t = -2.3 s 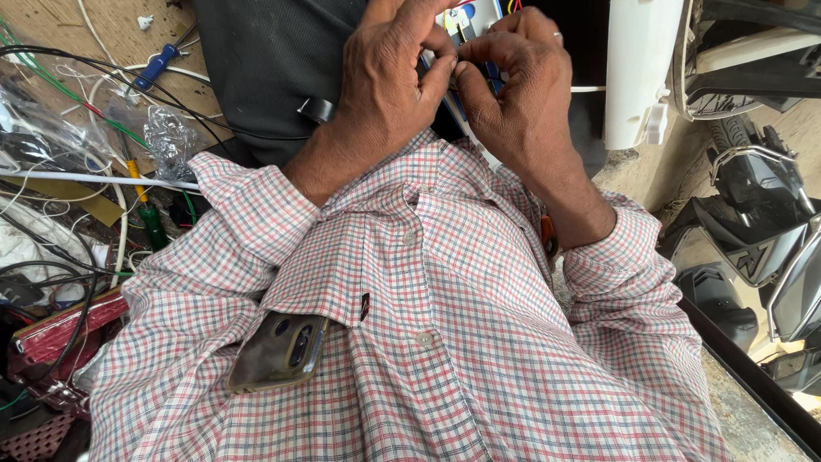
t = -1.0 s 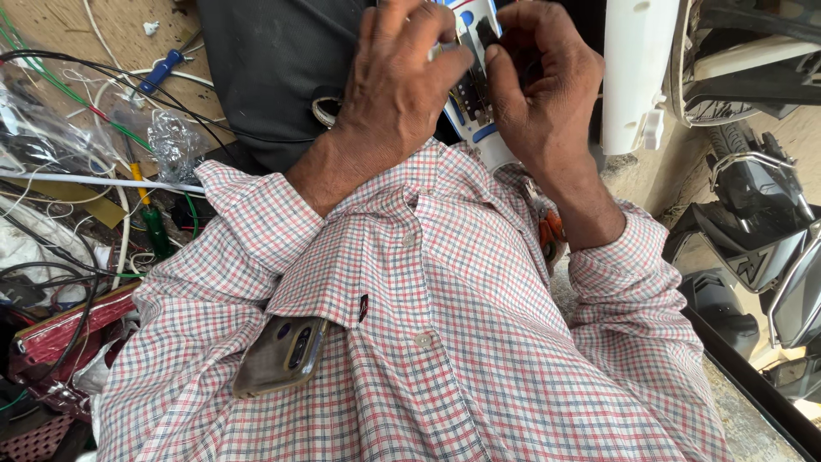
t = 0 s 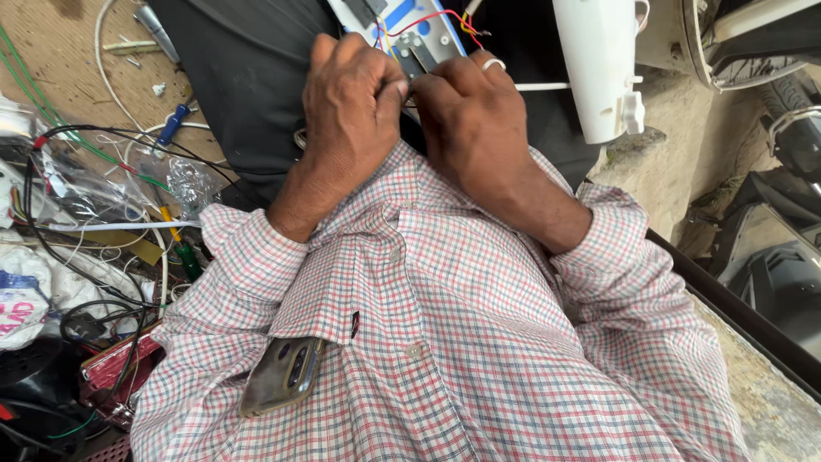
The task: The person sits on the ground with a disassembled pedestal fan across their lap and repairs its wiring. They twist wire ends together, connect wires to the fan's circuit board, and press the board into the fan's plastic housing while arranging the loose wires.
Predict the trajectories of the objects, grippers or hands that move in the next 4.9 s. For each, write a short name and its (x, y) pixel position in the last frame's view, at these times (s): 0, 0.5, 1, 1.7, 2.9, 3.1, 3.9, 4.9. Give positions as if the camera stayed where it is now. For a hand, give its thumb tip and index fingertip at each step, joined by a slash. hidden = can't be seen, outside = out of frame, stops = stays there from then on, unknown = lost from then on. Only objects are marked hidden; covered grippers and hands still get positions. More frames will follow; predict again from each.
white and blue fan housing with wired switch board: (417, 45) (418, 63) (429, 69) (429, 40) (409, 33) (410, 35) (405, 34) (412, 35)
left hand: (396, 83)/(387, 89) (405, 84)/(397, 38) (397, 48)/(405, 5) (420, 87)/(409, 76) (406, 81)/(408, 66) (396, 91)/(402, 51) (396, 75)/(394, 64) (411, 83)/(398, 36)
right hand: (423, 106)/(417, 92) (442, 62)/(456, 39) (447, 64)/(452, 57) (434, 84)/(440, 72) (424, 82)/(427, 66) (424, 83)/(429, 68) (409, 86)/(416, 71) (416, 86)/(420, 72)

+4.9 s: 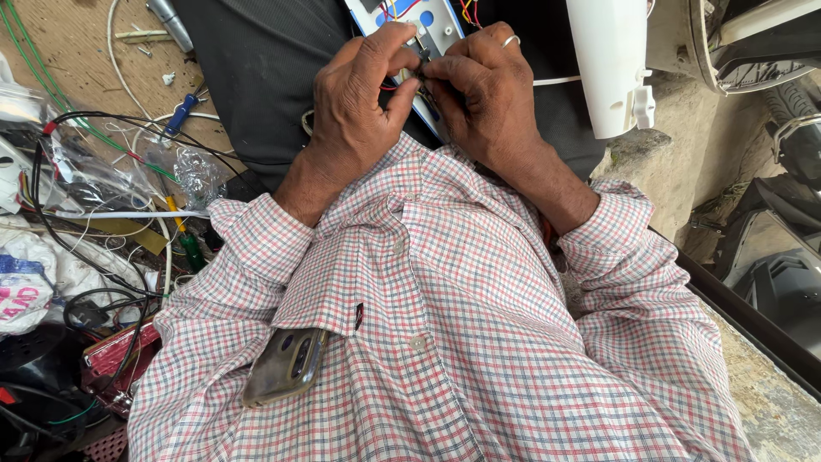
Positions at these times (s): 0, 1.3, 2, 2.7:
white and blue fan housing with wired switch board: (421, 28) (426, 38) (428, 30) (458, 98)
left hand: (418, 77)/(407, 27) (413, 81)/(416, 68) (434, 72)/(419, 74) (446, 52)/(451, 36)
right hand: (423, 80)/(428, 66) (443, 80)/(448, 71) (439, 84)/(437, 71) (493, 105)/(502, 63)

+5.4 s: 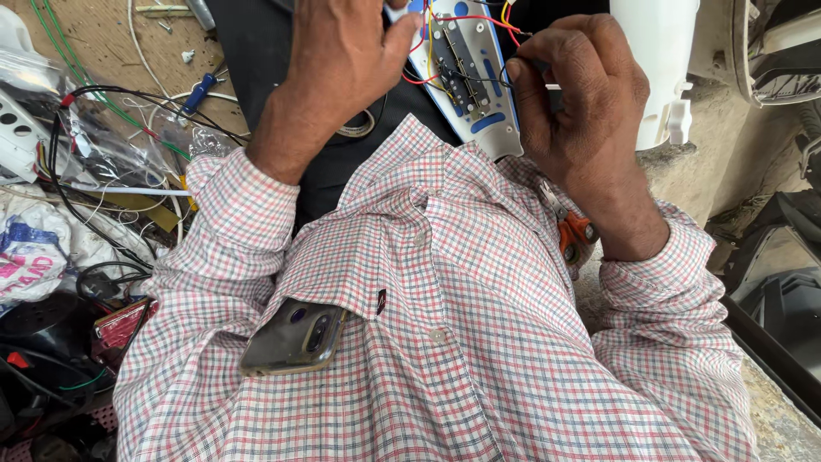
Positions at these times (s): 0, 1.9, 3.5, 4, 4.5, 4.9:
roll of tape: (355, 123) (355, 123) (355, 123) (355, 123) (355, 123) (161, 110)
left hand: (407, 17)/(391, 1) (405, 62)/(404, 62) unknown
right hand: (521, 58)/(531, 57) (532, 10)/(535, 31) (581, 67)/(598, 57) (512, 28)/(528, 17) (544, 51)/outside (587, 40)/(602, 9)

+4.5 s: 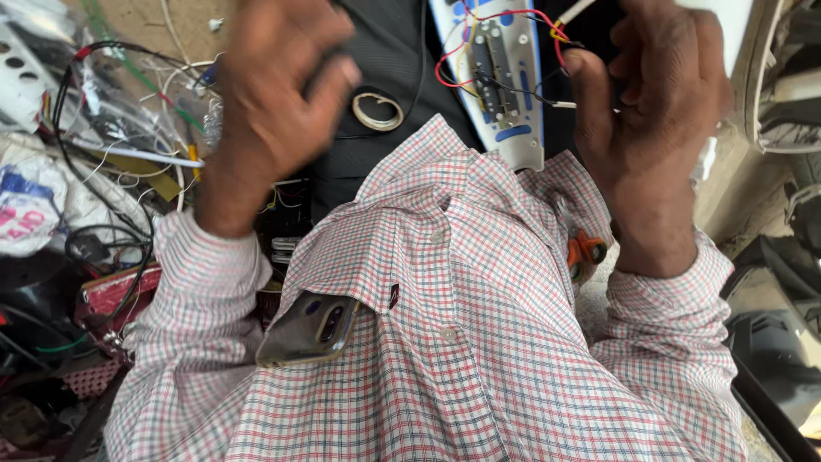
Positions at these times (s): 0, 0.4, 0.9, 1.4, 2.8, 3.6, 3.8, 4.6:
white and blue fan housing with wired switch board: (496, 64) (496, 64) (496, 64) (485, 41) (483, 39) (495, 64) (499, 77) (498, 79)
roll of tape: (377, 110) (196, 72) (171, 23) outside stops
left hand: (351, 70)/(340, 39) (227, 95)/(185, 62) (252, 88)/(237, 65) outside outside (510, 24)/outside (510, 27)/outside (510, 30)/outside
right hand: (582, 73)/(614, 19) (622, 67)/(641, 40) (687, 65)/(710, 40) (758, 231)/(779, 215) (575, 56)/(580, 63) (579, 46)/(586, 59) (591, 43)/(599, 46) (565, 54)/(572, 47)

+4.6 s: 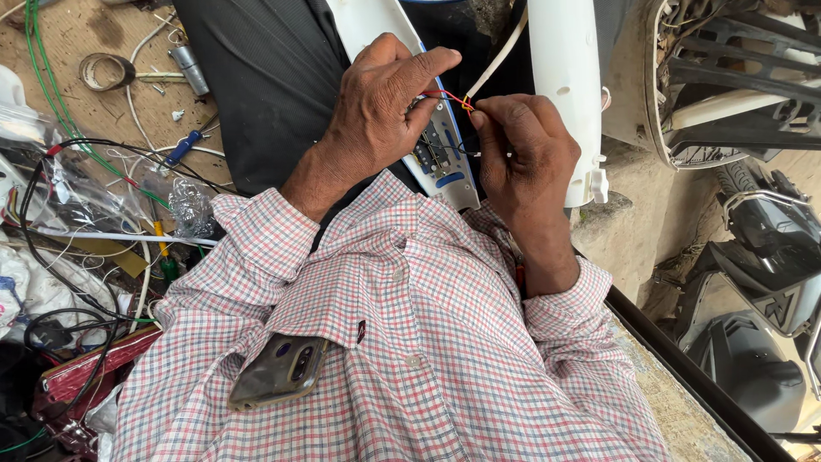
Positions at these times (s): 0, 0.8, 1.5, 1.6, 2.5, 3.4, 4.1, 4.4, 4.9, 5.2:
white and blue fan housing with wired switch board: (430, 135) (383, 112) stops
black push-button switch with white cable and colored wires: (272, 265) (272, 265) (272, 265) (272, 265) (272, 265) (266, 278) (274, 253) (286, 242) (287, 231) (273, 232)
left hand: (436, 95)/(451, 52) (168, 201)/(143, 187) (236, 267)/(233, 266) (228, 263)/(221, 257) (240, 279)/(234, 275) (283, 286)/(275, 266) (277, 272)/(270, 264) (296, 251)/(290, 244) (292, 240)/(275, 227) (258, 232)/(243, 224)
right hand: (476, 111)/(481, 105) (521, 88)/(532, 75) (591, 40)/(597, 19) (576, 47)/(584, 34) (479, 99)/(489, 88) (284, 286)/(225, 272) (275, 253)/(267, 249) (277, 250)/(280, 243) (279, 232)/(276, 229) (272, 223)/(261, 228)

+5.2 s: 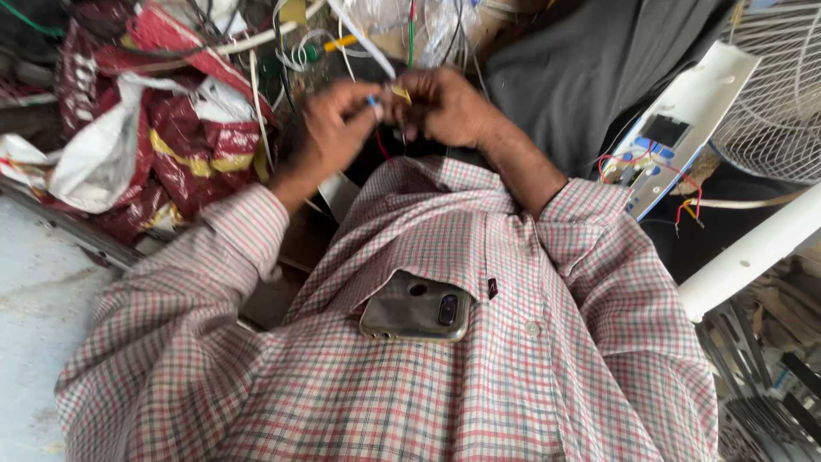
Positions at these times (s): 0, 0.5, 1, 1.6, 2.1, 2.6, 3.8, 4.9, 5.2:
black push-button switch with white cable and colored wires: (395, 122) (389, 97) (388, 112) (389, 114) (402, 107) (418, 99) (408, 109) (388, 100) (384, 114)
left hand: (381, 108)/(378, 89) (354, 77)/(353, 66) (372, 87)/(374, 84) (377, 90)/(378, 89) (380, 67)/(384, 69) (403, 77)/(398, 62) (380, 71)/(384, 63) (383, 93)/(376, 92) (366, 116)/(357, 117)
right hand: (399, 115)/(388, 109) (419, 60)/(415, 45) (393, 92)/(394, 84) (388, 92)/(386, 87) (388, 84)/(396, 90) (394, 66)/(392, 67) (403, 47)/(398, 45) (393, 94)/(401, 89) (387, 110)/(390, 97)

